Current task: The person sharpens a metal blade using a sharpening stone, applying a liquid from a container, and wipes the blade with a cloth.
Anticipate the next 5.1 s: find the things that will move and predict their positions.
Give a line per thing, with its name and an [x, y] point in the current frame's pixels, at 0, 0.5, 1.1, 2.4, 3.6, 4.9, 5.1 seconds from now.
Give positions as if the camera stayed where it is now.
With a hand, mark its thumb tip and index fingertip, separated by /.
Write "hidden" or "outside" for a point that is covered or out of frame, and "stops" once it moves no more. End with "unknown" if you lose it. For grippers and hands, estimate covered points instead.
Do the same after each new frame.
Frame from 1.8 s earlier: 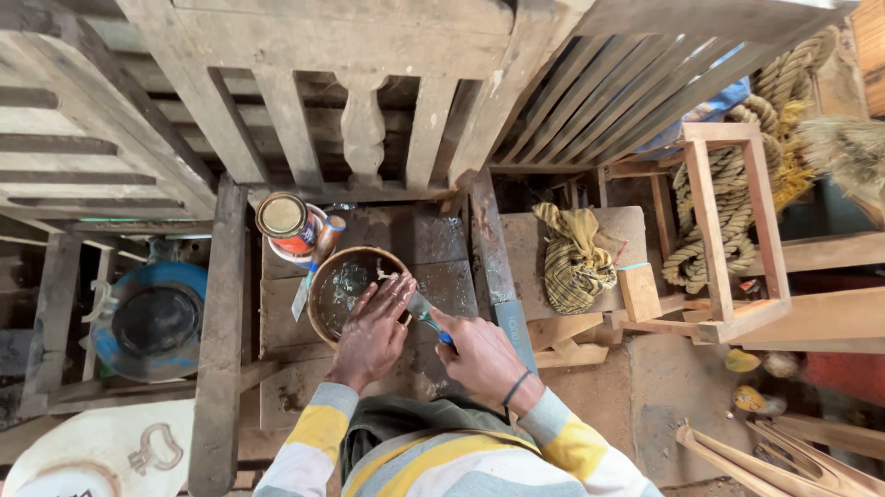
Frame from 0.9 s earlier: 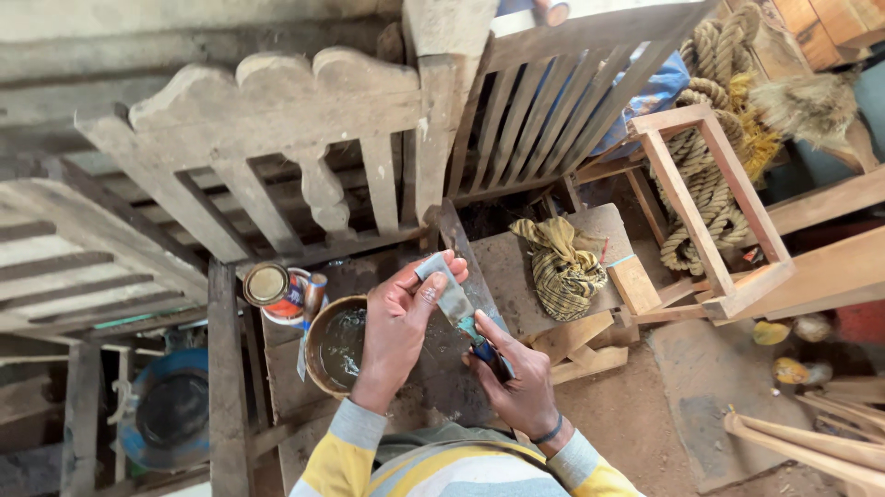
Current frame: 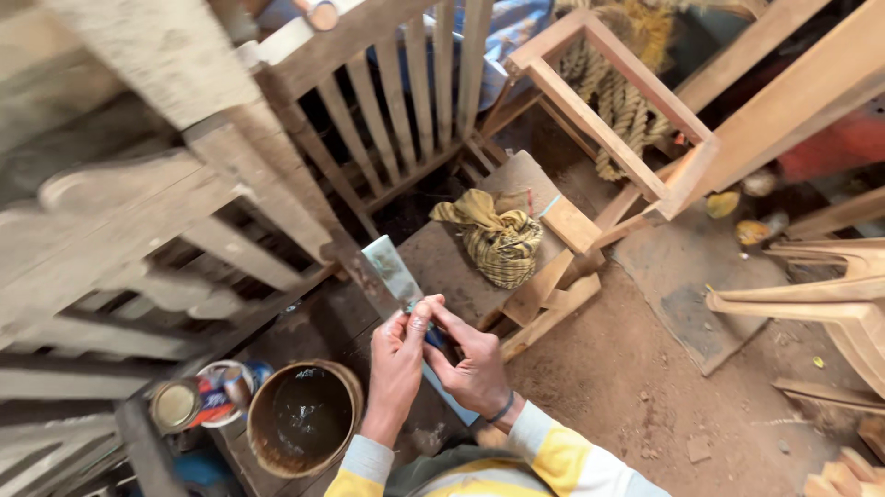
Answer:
chisel with wooden handle and blue collar: [413, 306] [383, 283] [374, 258] [481, 223] [315, 219] hidden hidden
yellow patterned cloth: [498, 239] [493, 217] [509, 194] [444, 273] [352, 269] [455, 238] [388, 203]
left hand: [424, 305]/[436, 296] [382, 276]/[398, 284] [379, 246]/[396, 260] [472, 321]/[501, 353] [323, 322]/[344, 346] [443, 298]/[449, 344] [354, 281]/[371, 313]
right hand: [423, 345]/[432, 298] [480, 228]/[484, 219] [529, 166]/[525, 159] [441, 263]/[434, 235] [351, 257]/[348, 219] [454, 232]/[448, 208] [391, 202]/[394, 169]

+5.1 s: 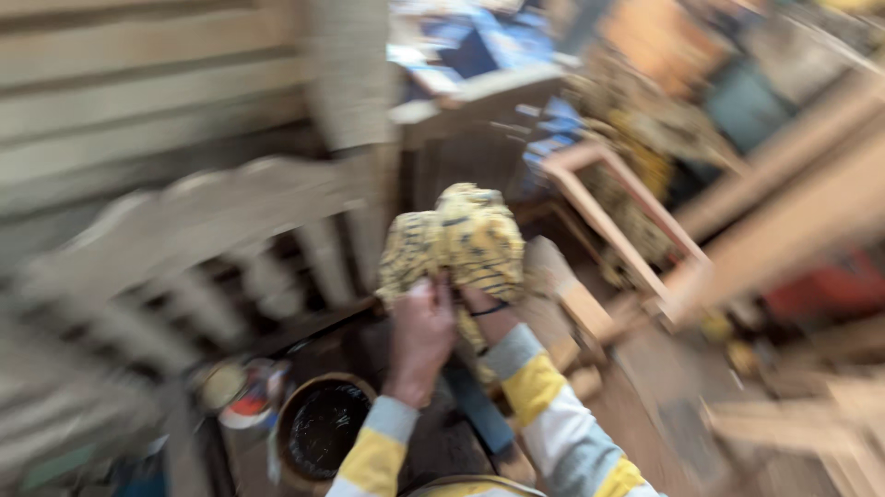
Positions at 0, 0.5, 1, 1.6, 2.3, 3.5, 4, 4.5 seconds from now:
yellow patterned cloth: [456, 246] [348, 245] [337, 254] [356, 258] [377, 266] [580, 275] [608, 277] [536, 283]
left hand: [447, 276]/[452, 304] [321, 284]/[318, 298] [282, 298]/[289, 324] [317, 290]/[324, 324] [349, 294]/[348, 313] [594, 287]/[582, 295] [555, 274]/[559, 294] [555, 279]/[539, 283]
right hand: [457, 247]/[462, 224] [352, 230]/[350, 205] [351, 230]/[342, 214] [359, 234]/[348, 218] [383, 250]/[374, 240] [575, 279]/[564, 271] [624, 272]/[606, 268] [543, 264]/[530, 257]

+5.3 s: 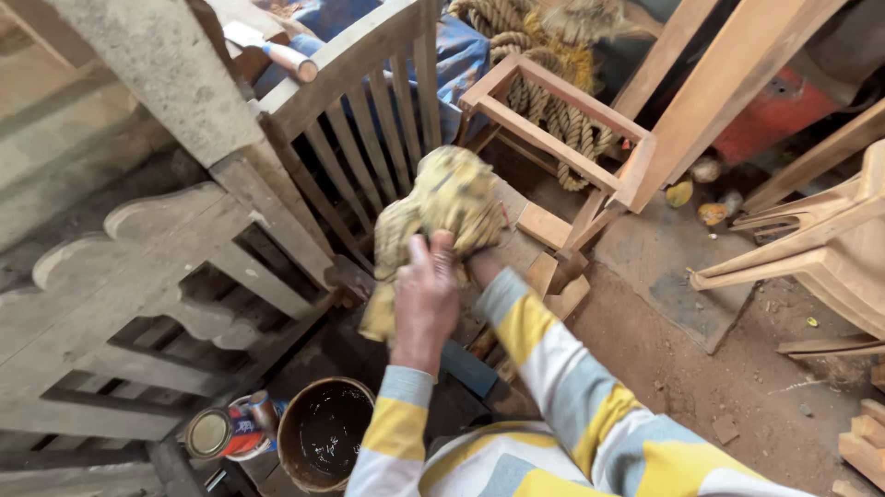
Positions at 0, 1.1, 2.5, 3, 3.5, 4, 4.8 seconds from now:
chisel with wooden handle and blue collar: hidden [400, 288] [323, 242] [364, 250] [394, 180] [390, 224] [403, 185]
yellow patterned cloth: [440, 214] [429, 202] [398, 255] [407, 221] [380, 255] [370, 246] [371, 247]
left hand: [441, 239]/[437, 252] [381, 253]/[410, 255] [321, 230]/[353, 240] [325, 236]/[360, 202] [342, 233]/[368, 214] [330, 230]/[361, 214] [388, 234]/[375, 211]
right hand: [449, 180]/[437, 179] [424, 194]/[416, 187] [397, 305]/[392, 298] [382, 307]/[400, 219] [432, 232]/[378, 208] [427, 254]/[396, 264] [393, 207]/[378, 215]

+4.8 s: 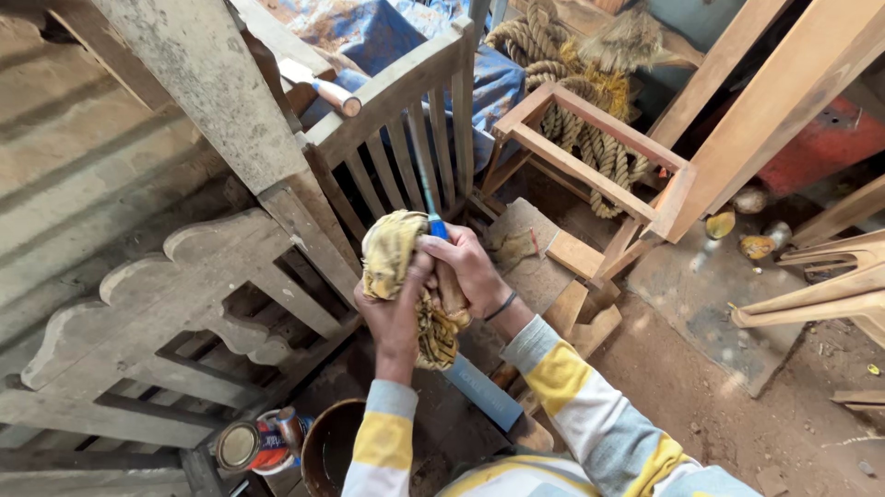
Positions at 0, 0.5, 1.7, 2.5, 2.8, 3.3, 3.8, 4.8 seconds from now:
chisel with wooden handle and blue collar: [434, 214] [482, 225] [431, 211] [447, 218] [491, 204] [569, 248] [483, 249] [463, 259]
yellow patterned cloth: [401, 273] [377, 289] [411, 277] [411, 257] [450, 266] [505, 228] [502, 236] [502, 236]
left hand: [417, 261]/[406, 238] [321, 279]/[360, 252] [438, 291]/[437, 284] [392, 271]/[416, 255] [429, 256]/[426, 239] [485, 224]/[462, 217] [470, 222]/[481, 215] [442, 190]/[445, 189]
right hand: [423, 236]/[408, 242] [469, 235]/[460, 238] [405, 250]/[402, 244] [408, 220]/[423, 212] [473, 200]/[472, 219] [572, 241]/[553, 253] [489, 248]/[468, 259] [467, 281]/[457, 267]

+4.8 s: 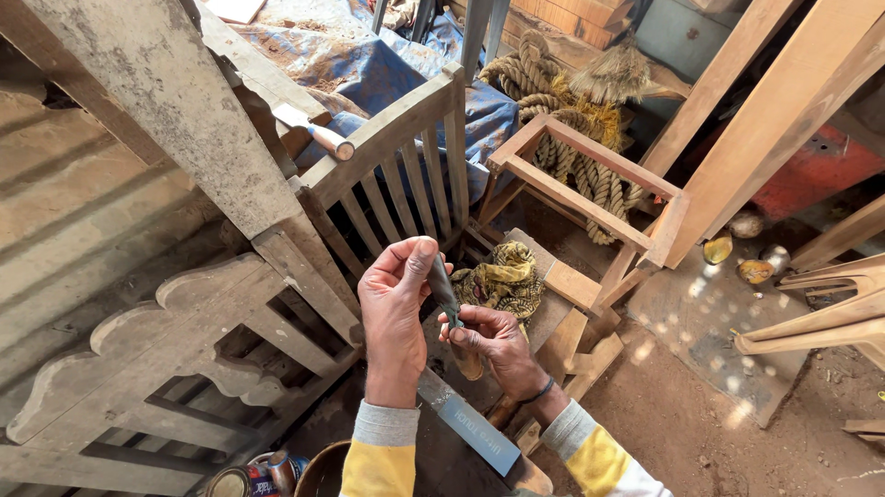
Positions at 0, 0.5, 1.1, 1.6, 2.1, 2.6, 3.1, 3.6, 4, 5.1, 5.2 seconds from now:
chisel with wooden handle and blue collar: [451, 312] [449, 312] [446, 317] [464, 322] [508, 312] [433, 345] [458, 356] [487, 338] [468, 319] [457, 329] [458, 327]
left hand: [425, 247]/[429, 245] [340, 242]/[400, 224] [250, 259]/[348, 180] [249, 265]/[346, 186] [226, 271]/[326, 184] [251, 276]/[349, 189] unknown
right hand: [457, 332]/[447, 316] [451, 338]/[445, 313] [471, 334]/[445, 312] [488, 332]/[459, 322] [520, 328]/[501, 324] [440, 335]/[446, 370] [464, 349]/[475, 379] [494, 330]/[480, 353] [485, 315]/[451, 312] [472, 324]/[452, 319] [473, 325]/[451, 320]

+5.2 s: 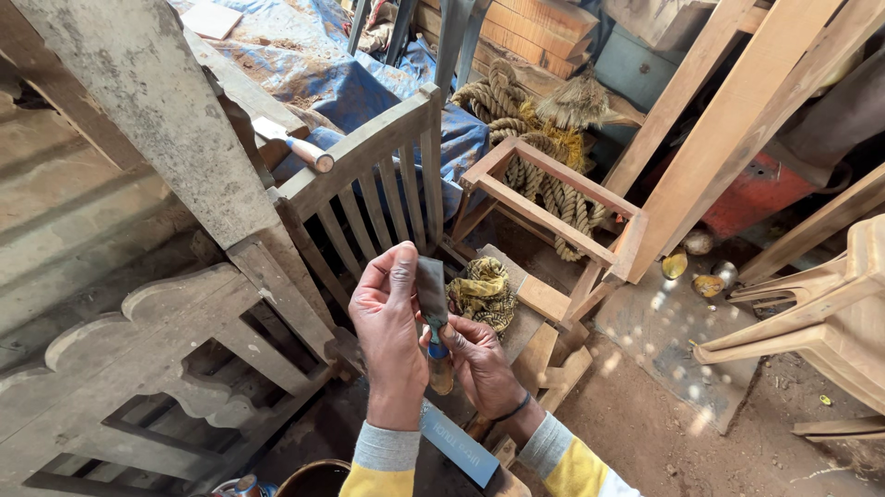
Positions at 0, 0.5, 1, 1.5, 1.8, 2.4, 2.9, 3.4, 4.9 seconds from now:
chisel with wooden handle and blue collar: [434, 329] [450, 326] [452, 324] [450, 323] [450, 325] [409, 316] [357, 338] [379, 316] [406, 299]
left hand: [403, 254]/[412, 251] [413, 259]/[422, 245] [427, 265]/[424, 248] [423, 265]/[417, 246] [422, 267]/[418, 244] [377, 282]/[391, 260] [309, 303]/[332, 277] [342, 270]/[332, 249] [399, 270]/[382, 253]
right hand: [448, 327]/[427, 324] [464, 317]/[433, 317] [469, 314]/[440, 317] [466, 314]/[440, 318] [465, 312]/[438, 321] [429, 337]/[404, 330] [386, 390]/[373, 355] [416, 357]/[391, 349] [432, 346]/[426, 305]

